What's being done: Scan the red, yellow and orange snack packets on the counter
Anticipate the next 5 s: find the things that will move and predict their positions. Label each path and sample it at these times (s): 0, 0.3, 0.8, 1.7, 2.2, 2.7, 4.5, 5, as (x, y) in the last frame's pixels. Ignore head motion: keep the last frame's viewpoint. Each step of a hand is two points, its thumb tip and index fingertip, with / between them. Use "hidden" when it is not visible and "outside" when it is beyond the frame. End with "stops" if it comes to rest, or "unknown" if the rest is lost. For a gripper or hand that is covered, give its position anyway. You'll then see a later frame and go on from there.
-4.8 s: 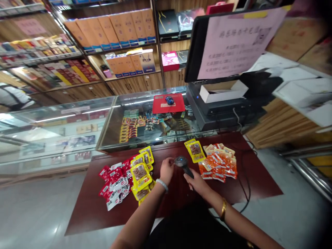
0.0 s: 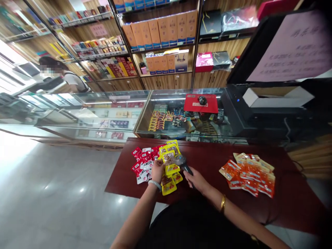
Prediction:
handheld barcode scanner: (183, 163) (189, 165) (216, 169) (259, 183) (242, 178) (229, 171) (226, 173) (229, 173)
yellow snack packet: (171, 163) (177, 166) (193, 168) (198, 169) stops
orange snack packet: (229, 169) (229, 169) (229, 169) (232, 165) (215, 160) (201, 151) (199, 146) (199, 146)
orange snack packet: hidden hidden hidden hidden hidden (246, 173) (218, 166) (210, 151)
left hand: (165, 163)/(162, 162) (171, 165)/(172, 157) (191, 174)/(191, 164) (230, 168)/(224, 163) (213, 159)/(210, 159) (199, 150)/(197, 151) (206, 164)/(205, 166) (199, 155)/(197, 155)
right hand: (184, 172)/(184, 172) (190, 172)/(191, 174) (218, 177)/(216, 180) (264, 193)/(257, 195) (249, 190)/(245, 192) (236, 181)/(233, 184) (232, 183)/(225, 181) (236, 182)/(231, 184)

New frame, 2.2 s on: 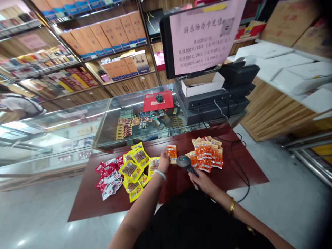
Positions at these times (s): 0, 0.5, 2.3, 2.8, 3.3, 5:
handheld barcode scanner: (186, 164) (175, 161) (174, 164) (177, 162) (204, 159) (179, 156)
orange snack packet: (172, 154) (160, 149) (156, 144) (156, 144) (156, 144) hidden
orange snack packet: hidden (188, 158) (168, 159) (160, 147) (163, 143) hidden
left hand: (171, 152)/(170, 153) (159, 148)/(158, 149) (167, 159)/(168, 161) (158, 153)/(159, 153) unknown
right hand: (189, 173)/(190, 175) (178, 169)/(180, 171) (177, 171)/(177, 171) (180, 169)/(182, 171) (206, 166)/(205, 170) (181, 163)/(183, 167)

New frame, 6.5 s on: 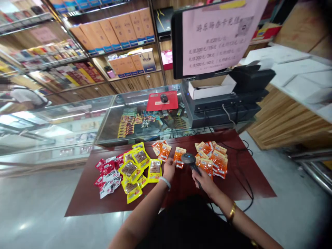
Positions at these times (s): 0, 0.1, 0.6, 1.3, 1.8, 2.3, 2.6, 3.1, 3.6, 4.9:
handheld barcode scanner: (191, 162) (184, 161) (174, 165) (216, 172) (213, 173) (215, 174) (220, 171) (202, 171) (173, 170) (193, 167)
orange snack packet: (179, 157) (173, 159) (159, 155) (158, 152) (158, 152) (158, 152) (158, 152) (158, 152) hidden hidden
orange snack packet: hidden hidden hidden (199, 165) (201, 158) (198, 160) (200, 156) (186, 166) (160, 161) (153, 158)
left hand: (176, 160)/(174, 164) (172, 163)/(169, 167) (157, 161)/(156, 162) (201, 172)/(191, 159) (197, 162)/(191, 157) (195, 169)/(192, 162) (204, 178)/(204, 167) (183, 171)/(180, 168) (160, 168)/(157, 166) unknown
right hand: (192, 170)/(194, 175) (186, 170)/(188, 174) (176, 174)/(178, 177) (216, 181)/(214, 183) (214, 182)/(212, 183) (216, 182)/(213, 183) (220, 180)/(219, 185) (203, 182)/(204, 184) (174, 180)/(177, 182) (194, 176)/(196, 180)

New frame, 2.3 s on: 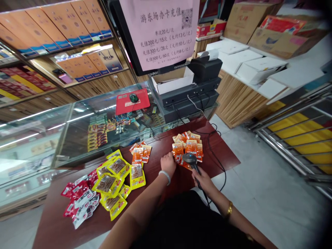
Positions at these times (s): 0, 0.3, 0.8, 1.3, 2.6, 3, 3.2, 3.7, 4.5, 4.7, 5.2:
handheld barcode scanner: (192, 161) (195, 158) (179, 163) (152, 171) (170, 161) (150, 166) (151, 165) (177, 154) (168, 157) (158, 160) (153, 165)
orange snack packet: (178, 152) (179, 148) (167, 161) (141, 165) (133, 163) (133, 163) (133, 163) (133, 163) (133, 163) (133, 163) hidden
orange snack packet: hidden hidden hidden (172, 160) hidden (148, 165) (143, 164) (144, 160) stops
orange snack packet: hidden hidden hidden hidden (180, 149) (180, 149) (180, 149) (180, 149) (163, 156) (156, 159) (134, 163)
left hand: (176, 162)/(172, 156) (185, 167)/(184, 158) (165, 167)/(162, 165) (142, 171)/(138, 171) unknown
right hand: (193, 169)/(192, 170) (195, 165)/(196, 170) (180, 172)/(183, 174) (153, 180)/(158, 181) (172, 170)/(175, 172) (153, 174)/(158, 177) (154, 172)/(158, 175) (180, 162)/(181, 165) (171, 165)/(174, 169) (161, 169)/(165, 172) (156, 173)/(160, 176)

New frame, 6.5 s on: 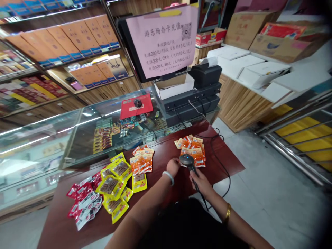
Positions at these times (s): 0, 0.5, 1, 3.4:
handheld barcode scanner: (189, 163) (164, 165) (154, 171) (152, 175)
orange snack packet: (185, 154) (160, 163) hidden hidden
left hand: (182, 163)/(181, 162) (161, 168)/(160, 173) unknown
right hand: (190, 171)/(190, 173) (167, 174)/(171, 178) (156, 180)/(161, 183) (156, 183)/(161, 187)

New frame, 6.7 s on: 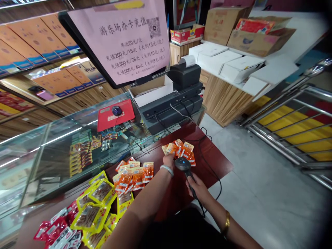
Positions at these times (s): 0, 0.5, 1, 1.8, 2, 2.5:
handheld barcode scanner: (185, 167) (170, 168) (150, 180) (177, 169) (180, 169) (173, 170)
orange snack packet: hidden (159, 161) (139, 176) (148, 165) (148, 165) hidden
orange snack packet: hidden (169, 149) (169, 149) (171, 147) (169, 148) (156, 156)
right hand: (188, 177)/(185, 176) (173, 178)/(174, 181) (154, 190)/(158, 193) (180, 178)/(179, 179) (183, 177)/(182, 179) (177, 178)/(176, 178)

